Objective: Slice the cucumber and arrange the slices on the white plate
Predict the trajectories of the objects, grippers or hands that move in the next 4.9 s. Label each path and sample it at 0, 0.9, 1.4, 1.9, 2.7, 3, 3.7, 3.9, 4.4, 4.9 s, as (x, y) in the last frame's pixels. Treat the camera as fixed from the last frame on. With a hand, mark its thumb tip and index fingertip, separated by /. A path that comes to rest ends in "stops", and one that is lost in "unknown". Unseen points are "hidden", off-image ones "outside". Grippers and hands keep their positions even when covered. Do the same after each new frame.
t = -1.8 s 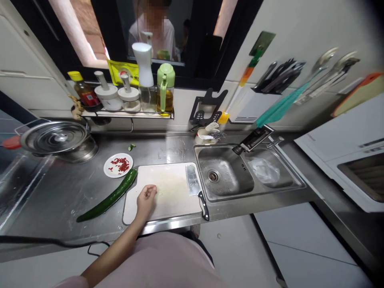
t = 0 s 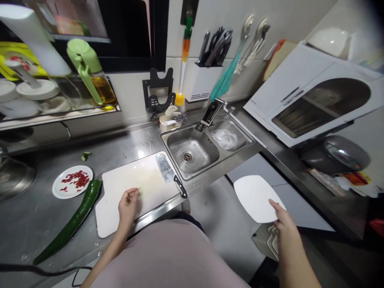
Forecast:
white square plate: (258, 198) (177, 164) (147, 155) (133, 150) stops
left hand: (138, 191)/(136, 190) (170, 171)/(165, 164) (141, 165)/(137, 160) (120, 154)/(120, 154) (119, 148)/(119, 148) (114, 149)/(116, 147) (123, 192)/(126, 187) (106, 193)/(107, 188) (97, 195)/(84, 189) (93, 200)/(83, 190)
right hand: (265, 200)/(268, 198) (187, 152)/(185, 156) (189, 155)/(190, 156) unknown

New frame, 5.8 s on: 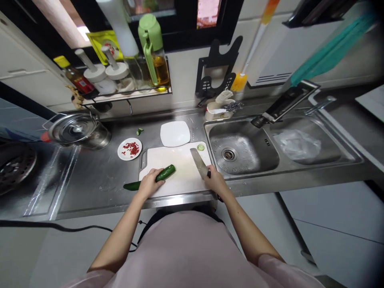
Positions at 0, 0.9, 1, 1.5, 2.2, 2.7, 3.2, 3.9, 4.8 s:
black-handled cleaver: (203, 168) (203, 167) (202, 166) (194, 165) (173, 168) (171, 167) stops
left hand: (163, 180)/(164, 168) (159, 172)/(161, 164) stops
right hand: (206, 176)/(206, 170) (205, 173)/(205, 173) (204, 173)/(205, 173) (197, 171)/(197, 173) (179, 178)/(178, 176) (179, 180)/(176, 179) (178, 178)/(175, 176) stops

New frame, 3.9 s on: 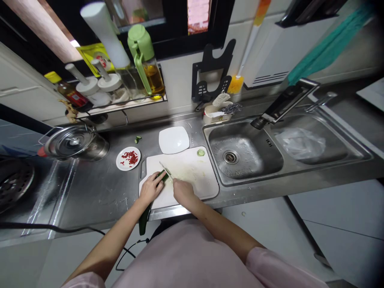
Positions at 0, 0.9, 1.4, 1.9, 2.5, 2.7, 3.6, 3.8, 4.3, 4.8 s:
black-handled cleaver: (171, 177) (171, 176) (180, 175) (189, 175) (191, 177) (190, 177) (193, 175) (191, 173) (186, 174) (179, 182)
thin cucumber slice: hidden hidden hidden (177, 171) (176, 175) (170, 166) (155, 161) stops
left hand: (161, 181)/(166, 172) (161, 181)/(166, 171) (161, 181)/(165, 170) (155, 171)/(151, 162) (175, 172)/(175, 171) (168, 164)/(168, 164) (151, 161)/(151, 161) (152, 163)/(152, 161) (162, 178)/(160, 169) (166, 183)/(167, 174)

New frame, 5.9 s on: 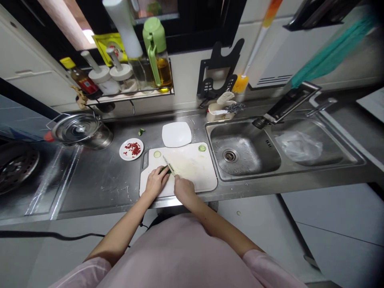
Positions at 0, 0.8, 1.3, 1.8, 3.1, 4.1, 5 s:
black-handled cleaver: (173, 173) (174, 173) (174, 171) (177, 173) (192, 161) (202, 165) (192, 161)
thin cucumber slice: hidden hidden hidden hidden (176, 159) (161, 153) (160, 155)
left hand: (167, 174)/(169, 168) (168, 175)/(170, 167) (168, 174)/(171, 167) (168, 174)/(171, 167) (171, 157)/(171, 157) (159, 152)/(161, 151) (155, 158)/(156, 155)
right hand: (179, 184)/(177, 181) (180, 184)/(178, 181) (180, 182)/(178, 180) (182, 180)/(180, 178) (198, 164)/(193, 155) (211, 171)/(208, 160) (197, 167)/(195, 166)

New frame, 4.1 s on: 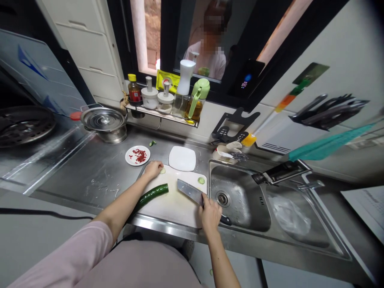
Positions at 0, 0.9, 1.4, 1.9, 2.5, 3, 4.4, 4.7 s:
black-handled cleaver: (197, 196) (189, 188) (173, 192) (170, 194) stops
left hand: (161, 167)/(163, 167) (158, 172)/(159, 170) (163, 190)/(167, 187) stops
right hand: (203, 205)/(204, 194) (193, 197)/(190, 195) (176, 200)/(175, 199) (172, 205)/(171, 203) (171, 209)/(169, 206) (171, 208)/(169, 204) (170, 206)/(169, 203) (171, 204)/(170, 201)

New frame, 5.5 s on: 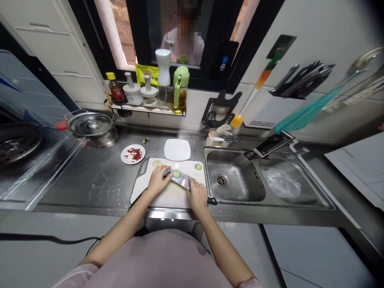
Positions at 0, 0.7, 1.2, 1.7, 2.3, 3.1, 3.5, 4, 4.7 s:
black-handled cleaver: (187, 184) (196, 190) (195, 188) (195, 186) (181, 180) (171, 183) stops
thin cucumber slice: (176, 174) (176, 170) (164, 164) stops
left hand: (172, 173)/(171, 167) (173, 168)/(174, 168) (160, 162)/(161, 160) (160, 161)/(160, 163) (162, 180)/(165, 177) stops
right hand: (189, 190)/(191, 179) (201, 197)/(200, 186) (200, 195)/(200, 186) (199, 192)/(199, 184) (182, 184)/(182, 187) (173, 189)/(174, 190) (174, 192)/(174, 194) stops

